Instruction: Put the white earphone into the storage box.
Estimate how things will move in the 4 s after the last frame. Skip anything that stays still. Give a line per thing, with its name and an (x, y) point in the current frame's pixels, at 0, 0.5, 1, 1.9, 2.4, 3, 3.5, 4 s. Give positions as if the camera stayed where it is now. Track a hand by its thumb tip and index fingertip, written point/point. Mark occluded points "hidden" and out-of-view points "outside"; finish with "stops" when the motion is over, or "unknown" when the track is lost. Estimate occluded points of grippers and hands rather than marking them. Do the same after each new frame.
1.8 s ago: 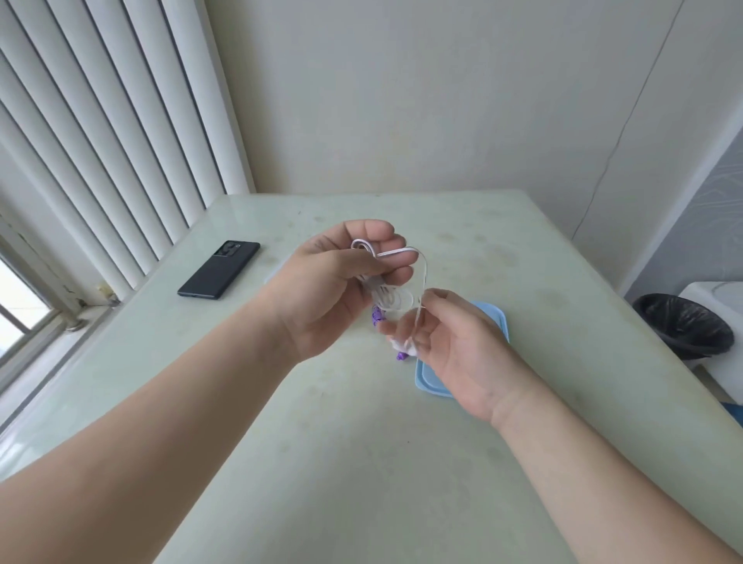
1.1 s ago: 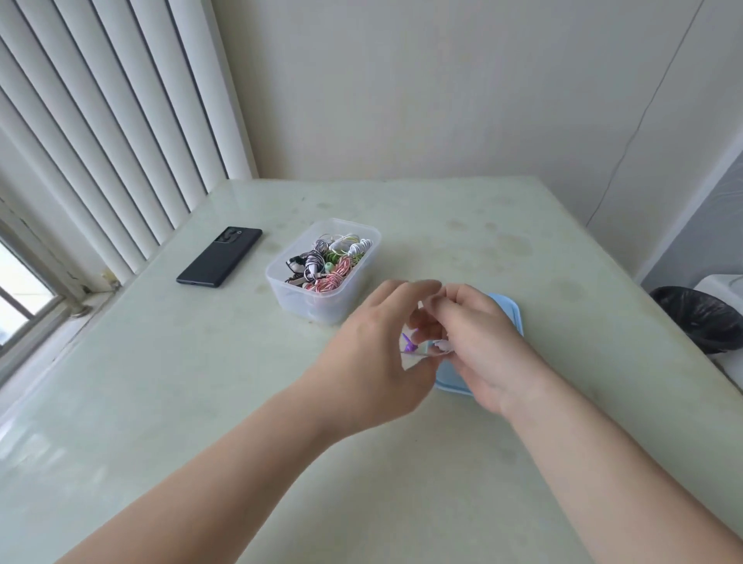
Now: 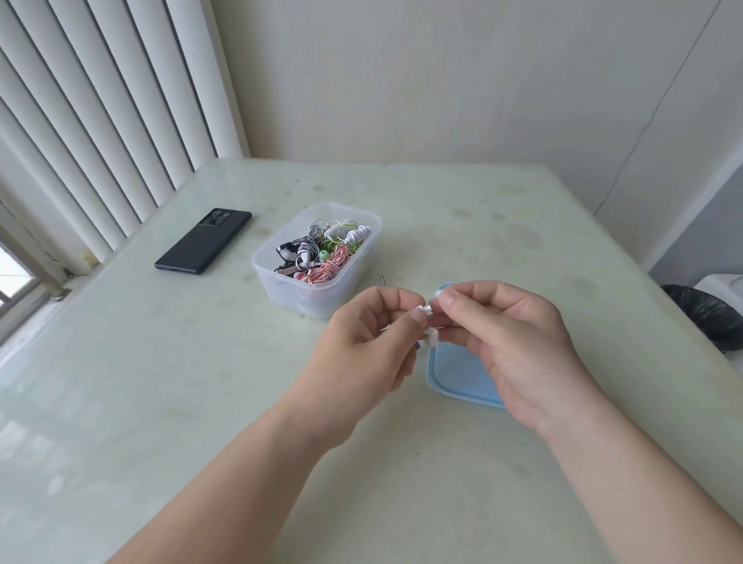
white earphone: (423, 326) (436, 328) (425, 326) (417, 303) (389, 338) (425, 331) (416, 320) (419, 321)
white silicone ear tip: (440, 294) (449, 306) (442, 309) (424, 294) hidden hidden hidden hidden
white silicone ear tip: hidden hidden hidden hidden hidden hidden (454, 325) (451, 308)
left hand: (418, 313)/(423, 318) (431, 326)/(427, 320) (430, 322)/(429, 318) (416, 307)/(417, 297) (402, 287)/(418, 283) (413, 319)/(424, 318) (416, 322)/(415, 326) (422, 326)/(422, 325)
right hand: (446, 302)/(442, 298) (458, 315)/(449, 301) (454, 318)/(442, 312) (444, 336)/(434, 301) (425, 346)/(423, 334) (446, 323)/(441, 313) (487, 301)/(487, 293) (457, 312)/(455, 306)

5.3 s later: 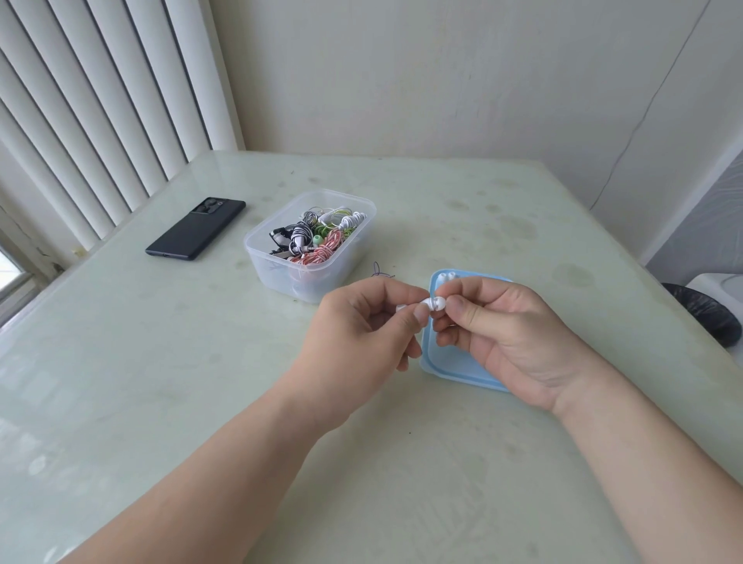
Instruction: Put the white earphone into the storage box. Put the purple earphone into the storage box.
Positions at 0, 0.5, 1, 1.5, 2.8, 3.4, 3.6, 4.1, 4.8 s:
white earphone: (427, 305) (432, 311) (358, 349) (372, 337) (330, 199) (327, 202) (323, 208) stops
purple earphone: (387, 298) (387, 298) (387, 298) (387, 298) (387, 298) (387, 298) (387, 298) (404, 319) (404, 341)
white silicone ear tip: (439, 303) (442, 310) (376, 250) (354, 248) hidden hidden hidden hidden hidden
left hand: (419, 309)/(427, 314) (426, 316)/(431, 317) (381, 267)/(386, 247) (367, 260)/(362, 244) (323, 208)/(303, 203) (339, 218)/(334, 222) (334, 219)/(321, 216) (401, 318)/(412, 307) (395, 332)/(401, 329)
right hand: (447, 304)/(434, 301) (450, 312)/(442, 307) (392, 346)/(405, 327) (394, 345)/(402, 350) (384, 206)/(381, 196) (396, 217)/(389, 209) (420, 226)/(412, 217) (470, 268)/(468, 264) (450, 266)/(452, 272)

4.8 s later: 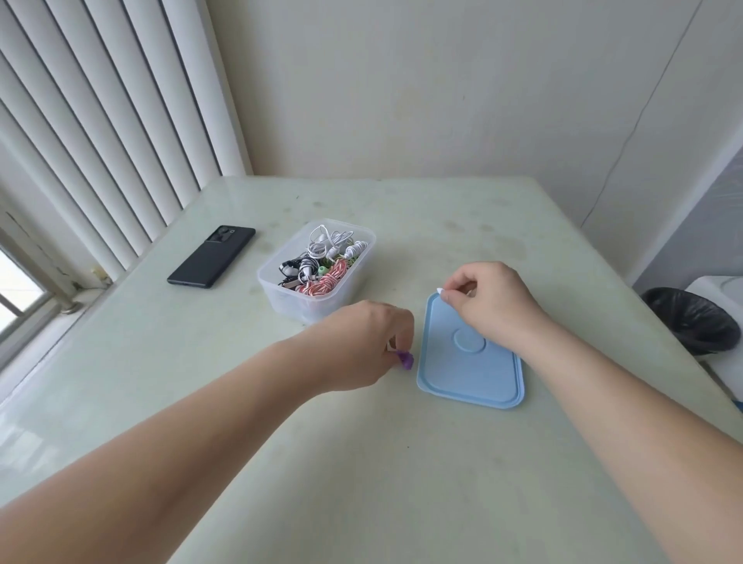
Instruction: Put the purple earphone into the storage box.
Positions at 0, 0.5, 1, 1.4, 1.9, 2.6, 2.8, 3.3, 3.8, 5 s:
white silicone ear tip: (440, 291) (436, 339) (405, 316) (407, 320) (407, 321) (407, 325) (405, 326) (406, 322) (409, 322) (402, 322)
left hand: (394, 353)/(400, 351) (389, 367)/(406, 364) (383, 328)/(390, 317) (387, 330)/(396, 319) (388, 331)/(400, 326) stops
right hand: (444, 290)/(446, 296) (440, 341)/(441, 346) (410, 321)/(403, 327) (415, 320)/(406, 331) (413, 325)/(405, 330) (416, 328)/(404, 334) (415, 330)/(405, 338) (413, 325)/(408, 330) (416, 330)/(415, 325) (417, 329)/(406, 325)

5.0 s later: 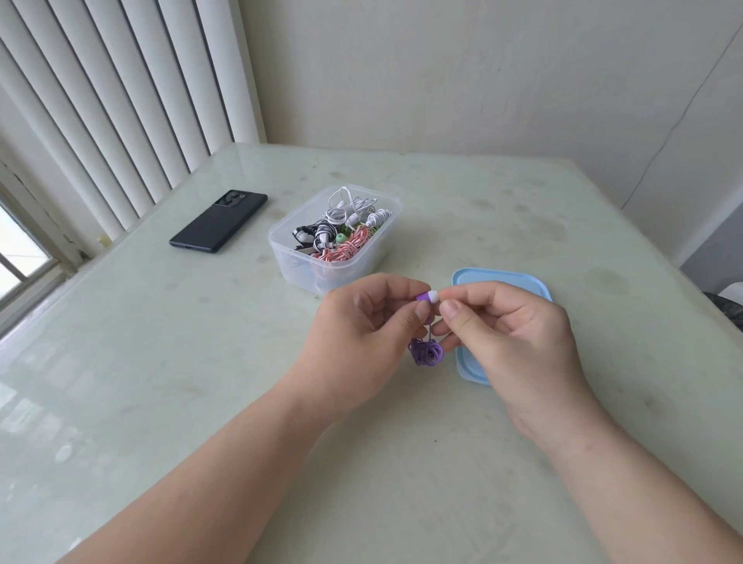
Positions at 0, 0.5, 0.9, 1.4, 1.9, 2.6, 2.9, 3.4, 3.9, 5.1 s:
purple earphone: (426, 347) (412, 337) (393, 343) (389, 352) (414, 350) (417, 350) (416, 358) (414, 361) (423, 369) (418, 360)
white silicone ear tip: (433, 297) (404, 286) hidden hidden hidden hidden hidden hidden hidden hidden
left hand: (417, 310)/(427, 303) (408, 297)/(419, 284) (395, 304)/(403, 297) (392, 328)/(407, 316) (411, 310)/(422, 299) (416, 309)/(424, 304) (416, 312)/(429, 314) (417, 319)/(431, 316) (424, 320)/(438, 320) (419, 310)/(428, 307)
right hand: (451, 306)/(439, 299) (493, 299)/(470, 283) (488, 318)/(485, 306) (449, 323)/(445, 313) (446, 322)/(440, 307) (452, 314)/(440, 304) (454, 320)/(436, 305) (451, 327)/(437, 315) (440, 330)/(429, 320) (451, 312)/(441, 306)

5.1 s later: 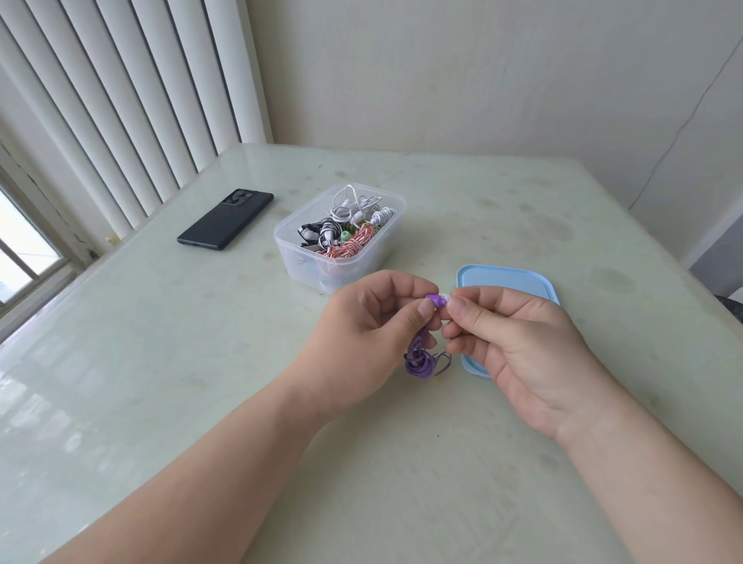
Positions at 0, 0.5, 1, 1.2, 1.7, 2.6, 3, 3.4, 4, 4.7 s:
purple earphone: (421, 356) (422, 357) (424, 357) (427, 358) (426, 359) (431, 359) (446, 359) (438, 324) (401, 228) (312, 207)
white silicone ear tip: (447, 299) (444, 297) (444, 298) (443, 296) (442, 295) (445, 298) (437, 296) (400, 298) hidden hidden
left hand: (422, 306)/(432, 303) (423, 306)/(433, 305) (424, 304)/(432, 306) (425, 305)/(433, 306) (425, 305)/(431, 304) (426, 309)/(432, 300) (429, 317)/(442, 297) (411, 311)/(405, 304) (406, 277)/(401, 255) (300, 222)/(340, 216)
right hand: (455, 308)/(445, 302) (454, 308)/(442, 303) (449, 307)/(442, 309) (449, 305)/(444, 305) (449, 301)/(442, 302) (452, 300)/(440, 300) (451, 296)/(464, 291) (427, 346)/(431, 338) (406, 258)/(400, 258) (343, 269)/(335, 252)

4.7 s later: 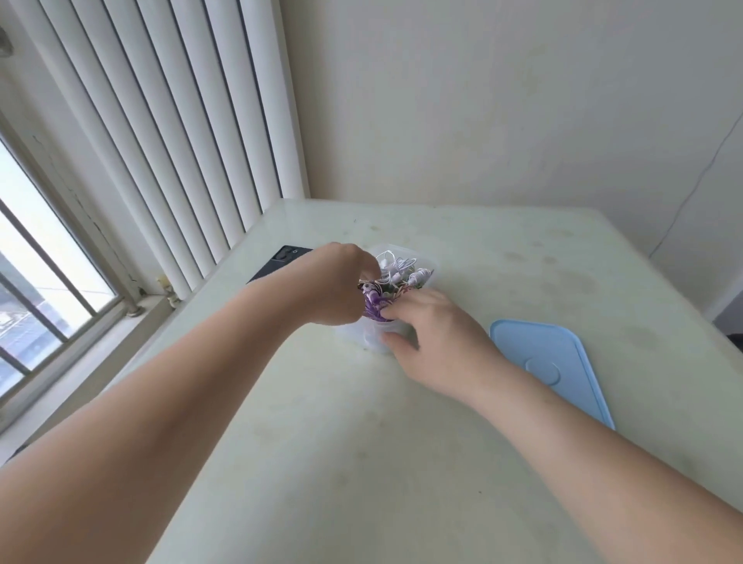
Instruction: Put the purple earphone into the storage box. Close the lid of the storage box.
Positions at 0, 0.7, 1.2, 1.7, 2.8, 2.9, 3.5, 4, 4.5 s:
purple earphone: (375, 300) (468, 348) (468, 348) (468, 348) hidden hidden hidden hidden hidden
blue box lid: (550, 374) (550, 374) (550, 374) (580, 386) (424, 300) stops
clear plastic storage box: (387, 302) (432, 342) stops
left hand: (350, 291)/(383, 283) (444, 295)/(444, 276) (458, 312)/(423, 336) (552, 374)/(529, 353) (376, 296)/(381, 282) (372, 302)/(381, 285) (375, 309)/(381, 295) (390, 294)/(401, 264) (373, 316)/(368, 313)
right hand: (387, 332)/(380, 316) (463, 318)/(467, 329) (566, 350)/(589, 358) (605, 365)/(625, 368) (461, 293)/(461, 289) (461, 294)/(454, 287) (459, 293)/(448, 269) (464, 287)/(444, 259) (462, 318)/(471, 343)

